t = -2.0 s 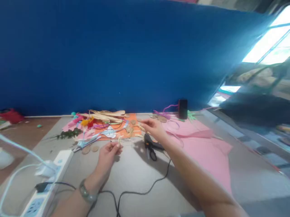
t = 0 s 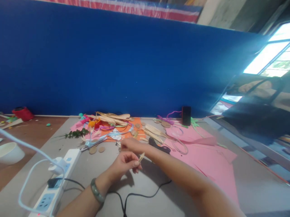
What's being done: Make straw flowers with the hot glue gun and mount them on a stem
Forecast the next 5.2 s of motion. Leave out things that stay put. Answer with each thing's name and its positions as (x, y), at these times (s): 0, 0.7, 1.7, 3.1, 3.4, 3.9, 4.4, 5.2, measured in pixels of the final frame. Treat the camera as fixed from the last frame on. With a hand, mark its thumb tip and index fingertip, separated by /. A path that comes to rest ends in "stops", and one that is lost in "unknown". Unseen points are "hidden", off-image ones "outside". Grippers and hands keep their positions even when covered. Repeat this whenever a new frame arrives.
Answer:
small straw flower on a stem: (141, 158) (130, 144) (133, 148) stops
left hand: (140, 161)/(138, 163) (130, 146)/(131, 148) (132, 150)/(131, 151) stops
right hand: (125, 150)/(124, 150) (137, 145)/(138, 144) (134, 146)/(136, 149) (135, 145)/(135, 148) (135, 145)/(135, 149) (134, 147)/(136, 150) stops

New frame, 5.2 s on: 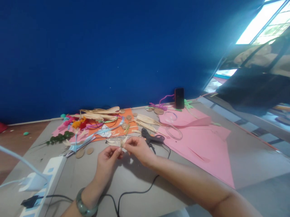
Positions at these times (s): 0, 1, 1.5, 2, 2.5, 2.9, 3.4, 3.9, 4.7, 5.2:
small straw flower on a stem: (122, 145) (121, 146) (121, 146) (121, 146) (122, 146) (121, 146) (120, 144) (117, 141) (117, 141) (119, 144)
pale straw petal: (125, 140) (124, 141) (124, 141) (125, 140) (125, 140) (124, 141) (123, 140) (120, 137) (120, 137) (122, 141)
black hot glue gun: (149, 137) (149, 137) (149, 137) (149, 137) (149, 137) (149, 137) (149, 137) (147, 136) (137, 137) (137, 146)
left hand: (121, 148)/(121, 150) (120, 148)/(120, 149) (121, 148)/(120, 149) (122, 149)/(121, 151) (122, 149)/(122, 151) (121, 148)/(121, 150) (120, 147)/(119, 148) (117, 145)/(117, 146) (116, 144)/(117, 145) (119, 147)/(119, 152)
right hand: (122, 144)/(126, 148) (122, 145)/(126, 147) (122, 146)/(125, 147) (121, 147)/(126, 148) (121, 145)/(126, 147) (121, 145)/(125, 148) (125, 144)/(125, 144) (154, 140)/(149, 134) (139, 147)/(140, 154) (141, 150)/(139, 148)

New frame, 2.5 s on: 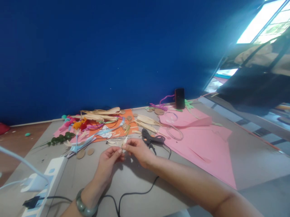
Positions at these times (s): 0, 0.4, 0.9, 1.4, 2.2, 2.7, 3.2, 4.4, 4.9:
small straw flower on a stem: (122, 147) (121, 147) (120, 145) (118, 142) (117, 141) (119, 145) (122, 146) (119, 143) (119, 143)
pale straw petal: (125, 141) (125, 142) (123, 140) (120, 138) (120, 137) (122, 142) (126, 143) (122, 139) (122, 140)
black hot glue gun: (149, 137) (149, 137) (149, 137) (147, 137) (137, 138) (137, 147) (137, 141) (135, 146) (134, 147)
left hand: (122, 150)/(122, 152) (121, 149)/(121, 151) (120, 148)/(120, 149) (117, 146)/(117, 147) (117, 145)/(117, 146) (119, 148)/(119, 153) (121, 150)/(120, 151) (118, 145)/(119, 148) (118, 145)/(120, 150)
right hand: (122, 146)/(126, 148) (122, 146)/(126, 148) (125, 145)/(126, 145) (155, 140)/(149, 135) (139, 148)/(140, 155) (141, 151)/(139, 149) (140, 147)/(140, 146) (135, 153)/(139, 160) (135, 155)/(135, 157)

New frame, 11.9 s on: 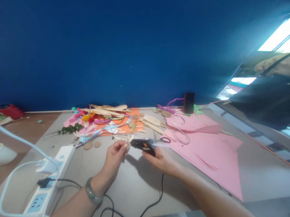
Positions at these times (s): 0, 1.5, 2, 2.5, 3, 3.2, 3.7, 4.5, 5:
black hot glue gun: hidden (145, 144) (151, 146) (158, 151) (160, 147) stops

